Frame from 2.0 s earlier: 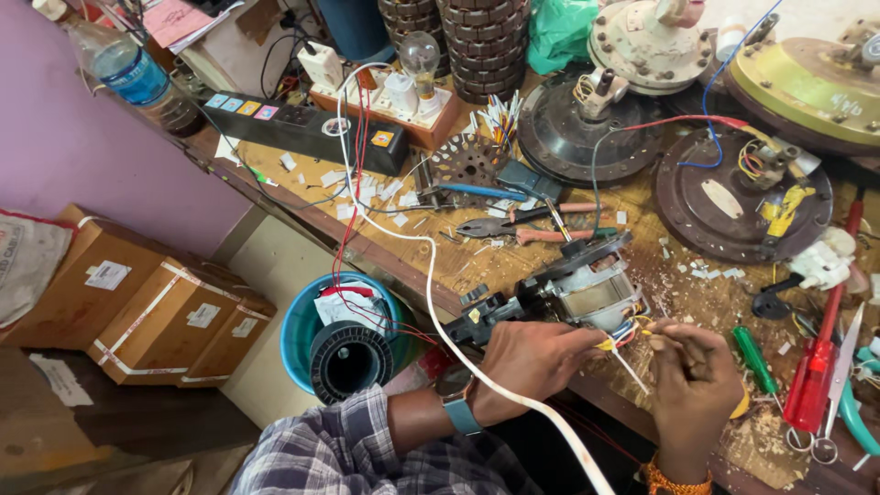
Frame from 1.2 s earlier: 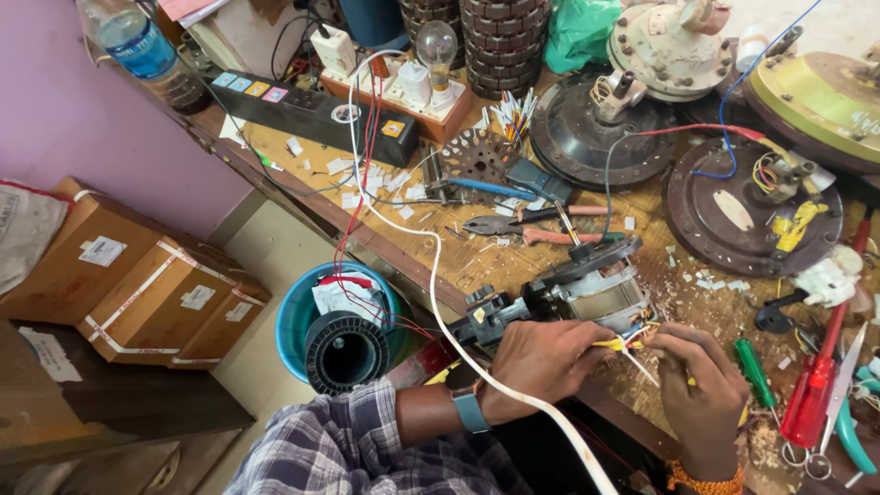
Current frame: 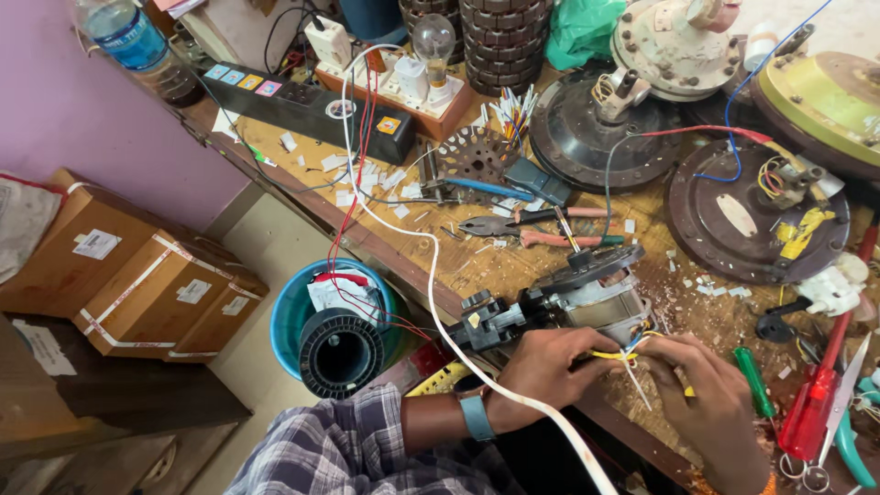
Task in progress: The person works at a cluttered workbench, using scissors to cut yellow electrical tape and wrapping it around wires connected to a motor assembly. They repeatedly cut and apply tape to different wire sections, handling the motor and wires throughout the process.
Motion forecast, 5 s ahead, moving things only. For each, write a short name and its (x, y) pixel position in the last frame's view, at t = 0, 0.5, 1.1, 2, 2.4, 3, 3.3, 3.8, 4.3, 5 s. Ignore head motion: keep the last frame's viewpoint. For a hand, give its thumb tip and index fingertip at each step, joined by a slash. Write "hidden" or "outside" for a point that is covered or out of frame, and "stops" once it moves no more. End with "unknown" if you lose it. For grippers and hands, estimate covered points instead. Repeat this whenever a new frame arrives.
left hand: (620, 370)/(614, 348) (596, 367)/(601, 348) (591, 363)/(596, 351) (599, 375)/(600, 357) (602, 374)/(598, 355) (606, 364)/(599, 348) (598, 393)/(597, 340) (605, 384)/(604, 349) (595, 343)/(595, 361) (599, 363)/(589, 367)
right hand: (647, 357)/(650, 336) (647, 349)/(646, 332) (648, 354)/(645, 337) (638, 354)/(644, 345) (639, 355)/(636, 343) (635, 358)/(637, 349) (633, 355)/(635, 343) (630, 360)/(636, 347) (631, 356)/(635, 344) (647, 358)/(649, 341)

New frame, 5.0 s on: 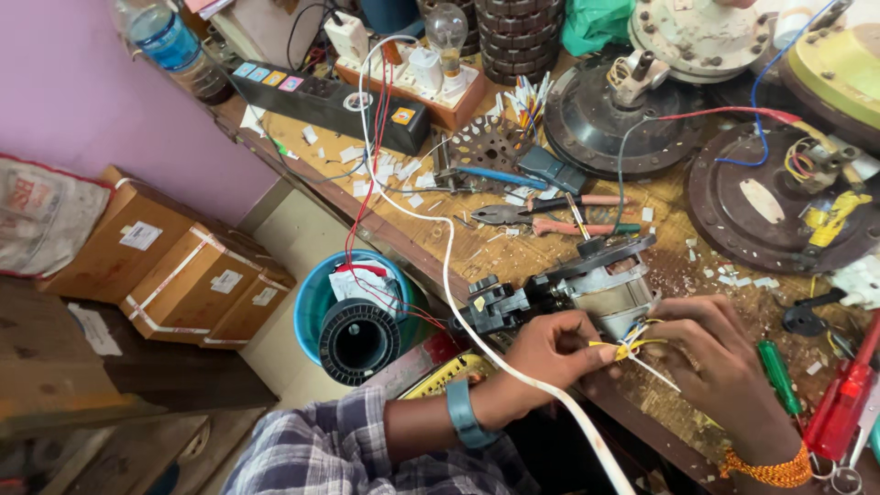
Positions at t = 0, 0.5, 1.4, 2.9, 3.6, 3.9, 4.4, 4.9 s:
small electric motor assembly with wires: (605, 287) (597, 294) (584, 306) (613, 264) (622, 249) (626, 246) (626, 242) (615, 244)
left hand: (611, 351)/(602, 355) (606, 355)/(601, 377) (623, 362)/(696, 339) (655, 356)/(674, 339) (621, 333)/(665, 334) (625, 334)/(661, 339) (632, 333)/(649, 332) (641, 344)/(638, 331)
right hand: (664, 348)/(666, 331) (626, 423)/(639, 406) (642, 409)/(656, 408) (672, 392)/(674, 384) (654, 389)/(659, 383) (642, 384)/(648, 379) (651, 383)/(675, 382) (636, 375)/(654, 378)

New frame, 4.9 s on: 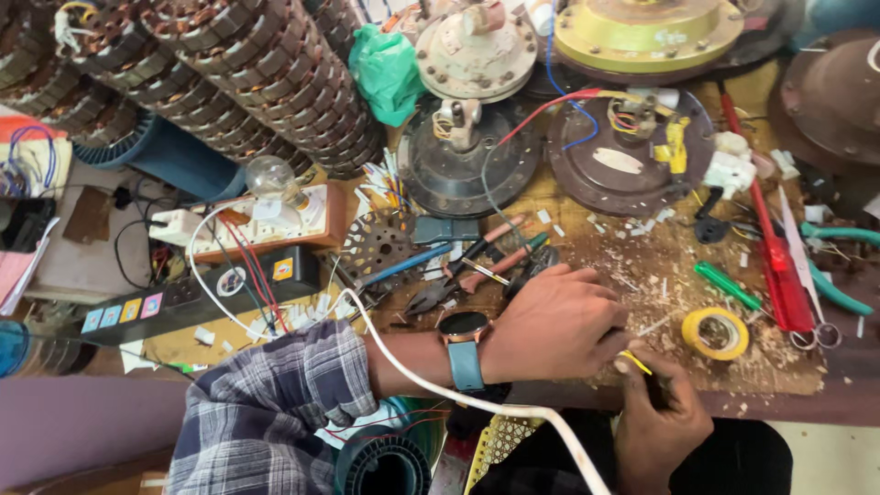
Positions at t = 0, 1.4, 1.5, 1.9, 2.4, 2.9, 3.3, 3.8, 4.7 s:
small electric motor assembly with wires: (536, 268) (535, 274) (535, 276) (543, 275) (536, 283) (550, 292) (537, 316) (540, 308) (561, 326)
silver metal scissors: (802, 272) (802, 272) (802, 272) (802, 272) (802, 272) (802, 272) (796, 256) outside (657, 379)
left hand: (612, 350)/(602, 340) (597, 358)/(630, 346) (595, 362)/(630, 350) (596, 358)/(630, 346) (601, 355)/(629, 335) (613, 374)/(654, 355) (567, 447)/(582, 416) (602, 414)/(602, 388) (641, 338)/(645, 320)
right hand: (625, 361)/(639, 354) (636, 350)/(644, 341) (637, 356)/(644, 350) (639, 322)/(632, 323) (649, 314)/(638, 314) (776, 314)/(760, 312) (800, 285)/(844, 268) (802, 371)/(828, 340) (668, 417)/(668, 375)

